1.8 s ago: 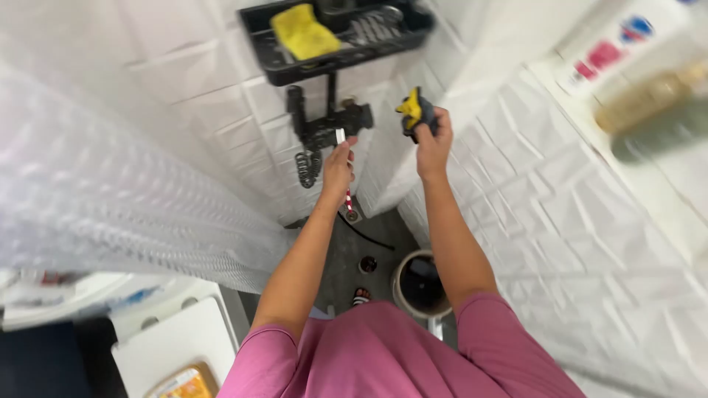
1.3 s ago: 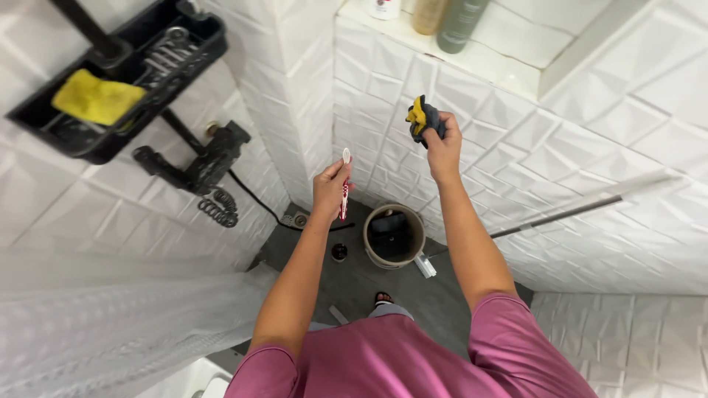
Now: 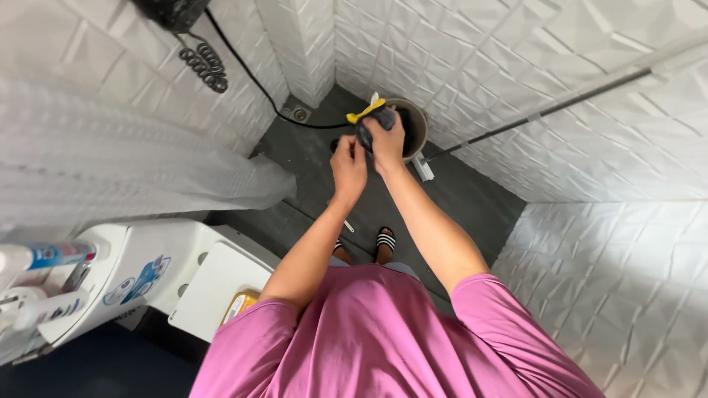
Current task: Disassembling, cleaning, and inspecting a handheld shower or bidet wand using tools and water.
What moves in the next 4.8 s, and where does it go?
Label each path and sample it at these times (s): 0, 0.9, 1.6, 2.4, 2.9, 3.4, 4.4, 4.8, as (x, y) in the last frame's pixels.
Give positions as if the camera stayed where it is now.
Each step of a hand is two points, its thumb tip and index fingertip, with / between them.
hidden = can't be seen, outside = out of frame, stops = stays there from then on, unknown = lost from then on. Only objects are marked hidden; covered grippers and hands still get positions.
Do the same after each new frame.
red and white toothbrush: (374, 102) (279, 110) (293, 126) (343, 170) (355, 194) stops
gray and yellow cloth: (372, 122) (334, 144) (307, 107) (346, 168) (238, 75) (245, 74) (277, 121) (298, 157)
black shower hose: (271, 104) (271, 104) (271, 104) (254, 112) (233, 114) (240, 118) (285, 163) (291, 184)
left hand: (358, 140)/(358, 141) (260, 100)/(278, 103) (275, 104)/(272, 98) (254, 76)/(240, 69) (253, 94)/(265, 94) (260, 100)/(275, 102) (281, 134)/(289, 130) (288, 133)/(285, 129)
right hand: (366, 119)/(376, 108) (329, 149)/(330, 134) (299, 98)/(298, 97) (337, 158)/(338, 155) (248, 60)/(245, 58) (243, 57)/(246, 61) (273, 114)/(275, 115) (294, 154)/(294, 150)

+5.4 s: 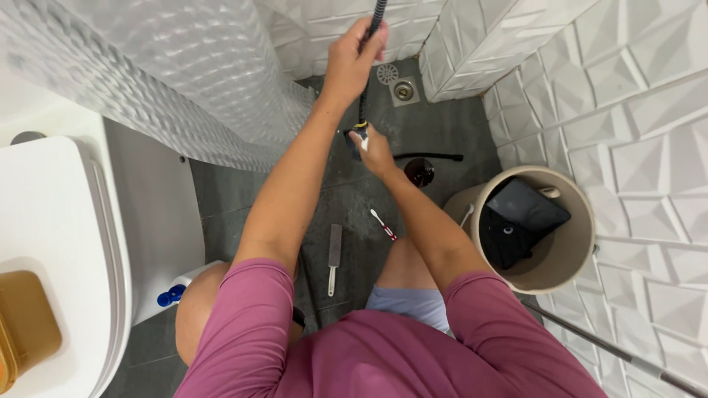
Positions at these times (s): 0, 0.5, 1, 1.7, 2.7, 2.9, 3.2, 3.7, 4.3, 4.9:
gray and yellow cloth: (356, 138) (357, 149) (361, 123) (378, 86) (383, 101) (397, 25) outside (365, 108) (362, 132) (358, 141)
black shower hose: (363, 108) (349, 110) (345, 100) (354, 91) (343, 66) (374, 69) (369, 90) (381, 61) (371, 75) (354, 84)
left hand: (383, 35)/(383, 35) (339, 40)/(340, 49) (343, 63)/(343, 62) (375, 93)/(372, 80) (348, 52)/(352, 55) (365, 72)/(371, 77) (372, 104)/(371, 103) (393, 37)/(384, 32) (373, 83)/(362, 84) (363, 91)/(360, 98)
right hand: (351, 129)/(358, 124) (351, 145)/(361, 140) (367, 130)/(365, 107) (378, 68)/(389, 74) (395, 78)/(380, 76) (408, 5)/(387, 5) outside (371, 71)/(373, 63) (364, 113)/(364, 111) (358, 123)/(363, 124)

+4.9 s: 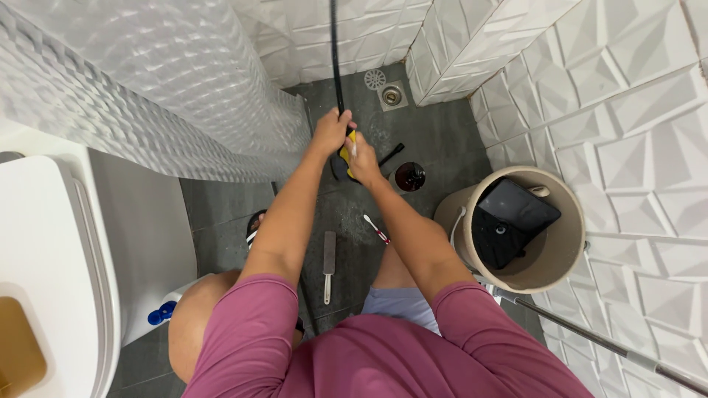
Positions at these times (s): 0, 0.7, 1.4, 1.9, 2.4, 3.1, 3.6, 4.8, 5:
gray and yellow cloth: (345, 158) (361, 179) (353, 175) (368, 141) (374, 109) (375, 91) (356, 119) (347, 107) (354, 103)
black shower hose: (340, 102) (329, 96) (321, 60) (331, 96) (369, 81) (328, 116) (383, 82) (381, 84) (369, 64)
left hand: (348, 109)/(346, 116) (324, 82)/(308, 75) (325, 64)/(331, 80) (342, 129)/(335, 124) (344, 119)/(348, 128) (368, 127)/(365, 118) (357, 127)/(357, 118) (355, 124)/(354, 134) (342, 108)/(347, 112)
right hand: (345, 140)/(350, 142) (360, 158)/(364, 159) (354, 160)/(356, 157) (372, 121)/(373, 131) (402, 103)/(383, 95) (379, 84)/(371, 87) (366, 108)/(365, 104) (358, 98)/(349, 97) (365, 86)/(355, 97)

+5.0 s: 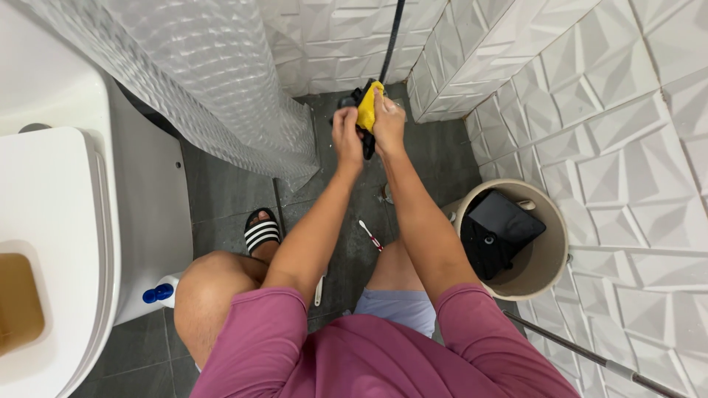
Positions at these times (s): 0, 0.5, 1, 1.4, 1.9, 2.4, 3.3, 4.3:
gray and yellow cloth: (366, 108) (370, 89) (361, 133) (358, 166) (367, 164) (384, 121) (374, 125) (358, 186)
black shower hose: (384, 73) (366, 52) (387, 97) (374, 110) (380, 109) (381, 77) (396, 96) (351, 108)
left hand: (354, 112)/(359, 116) (348, 71)/(362, 75) (342, 63)/(354, 85) (329, 23)/(342, 50) (337, 14)/(350, 35) (371, 92)/(373, 104) (357, 114)/(355, 121) (350, 146)/(346, 139)
right hand: (378, 94)/(368, 103) (371, 101)/(372, 87) (366, 134)/(368, 119) (364, 159)/(365, 150) (382, 158)/(374, 150) (388, 121)/(377, 112) (371, 119)/(370, 122) (365, 181)/(369, 179)

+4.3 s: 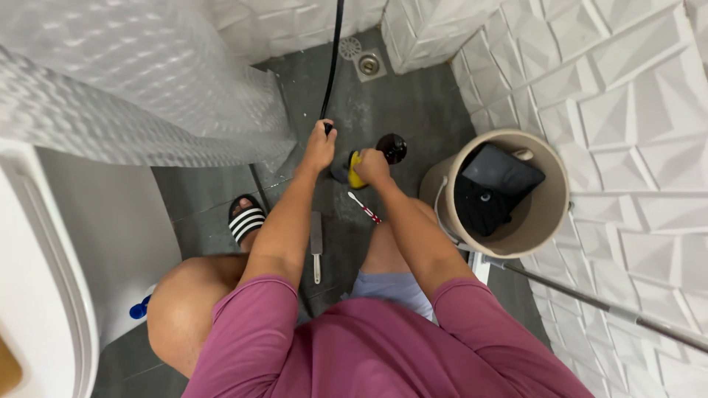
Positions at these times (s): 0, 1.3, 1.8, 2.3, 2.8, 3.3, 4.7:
gray and yellow cloth: (350, 169) (433, 203) stops
black shower hose: (330, 86) (348, 74) (360, 71) (353, 52) (358, 57) (377, 47) (377, 47)
left hand: (334, 128)/(330, 122) (346, 168)/(340, 162) (351, 167)/(346, 159) (354, 165)/(349, 158) (358, 162)/(352, 155) (378, 7)/outside unknown
right hand: (356, 163)/(360, 159) (364, 174)/(371, 163) (354, 182)/(358, 175) (368, 172)/(373, 161) (382, 136)/(384, 136) outside unknown

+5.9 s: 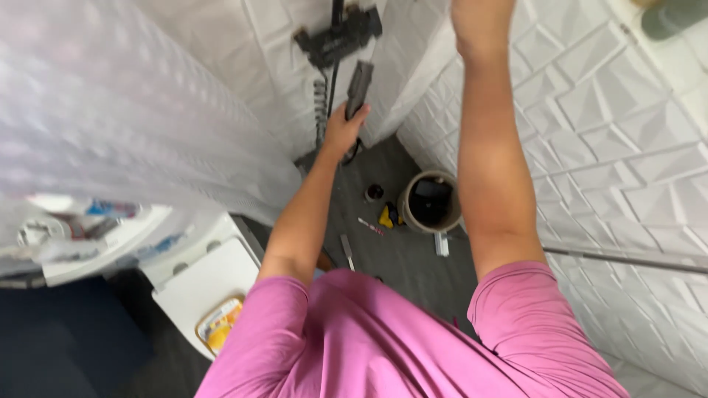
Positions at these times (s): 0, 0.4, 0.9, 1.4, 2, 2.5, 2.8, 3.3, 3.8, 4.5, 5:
dark gray bidet sprayer with coiled hose: (357, 92) (369, 132) (373, 153) (364, 129) (332, 146) (343, 165) (339, 175) (253, 137) (239, 123) (241, 138) (280, 147)
yellow scouring pad: hidden (394, 173) (378, 239) stops
left hand: (367, 110)/(360, 118) (379, 147)/(366, 141) (381, 165)/(371, 150) (365, 146)/(363, 151) (335, 161)/(337, 159) (349, 191)/(344, 173) (348, 203)/(341, 182) (242, 122)/(271, 125) (209, 104)/(242, 113) (219, 129)/(251, 126) (291, 143)/(314, 141)

